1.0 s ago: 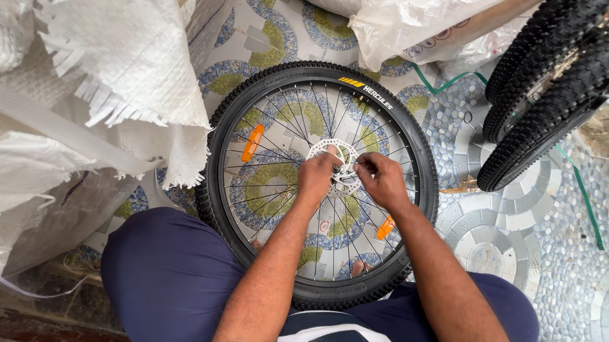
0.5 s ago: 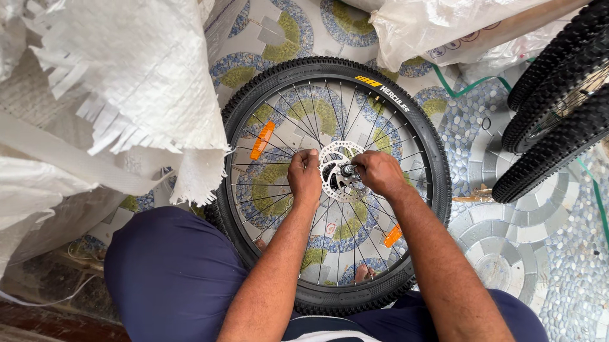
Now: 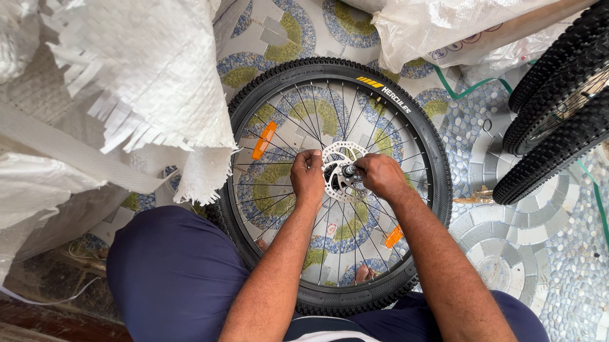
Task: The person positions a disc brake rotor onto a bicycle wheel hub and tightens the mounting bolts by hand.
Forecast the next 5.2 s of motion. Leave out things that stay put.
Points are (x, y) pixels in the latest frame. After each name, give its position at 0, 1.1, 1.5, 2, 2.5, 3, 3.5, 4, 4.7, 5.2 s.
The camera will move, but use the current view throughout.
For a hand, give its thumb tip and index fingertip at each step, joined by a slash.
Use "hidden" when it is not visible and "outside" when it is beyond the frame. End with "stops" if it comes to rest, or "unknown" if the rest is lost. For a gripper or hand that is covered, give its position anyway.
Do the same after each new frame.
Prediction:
silver disc brake rotor: (345, 172) (345, 171) (345, 171) (346, 172) (344, 173) (342, 171) (341, 173) (338, 173) (330, 164) (335, 169)
small mounting bolt: hidden hidden hidden hidden hidden hidden (348, 167) (381, 179) (366, 174) (349, 164)
left hand: (318, 153)/(318, 155) (318, 154)/(319, 155) (318, 153)/(318, 154) (318, 153)/(318, 155) (318, 155)/(318, 156) (319, 156)/(322, 151) (345, 152)/(349, 173) (325, 228)/(297, 191) (285, 196)/(292, 159) (303, 179)/(300, 164)
right hand: (356, 169)/(356, 167) (357, 170)/(355, 166) (356, 170)/(357, 166) (362, 170)/(356, 166) (360, 169)/(361, 167) (361, 171)/(360, 169) (348, 170)/(349, 162) (380, 179)/(389, 178) (369, 179)/(367, 172) (352, 168)/(350, 162)

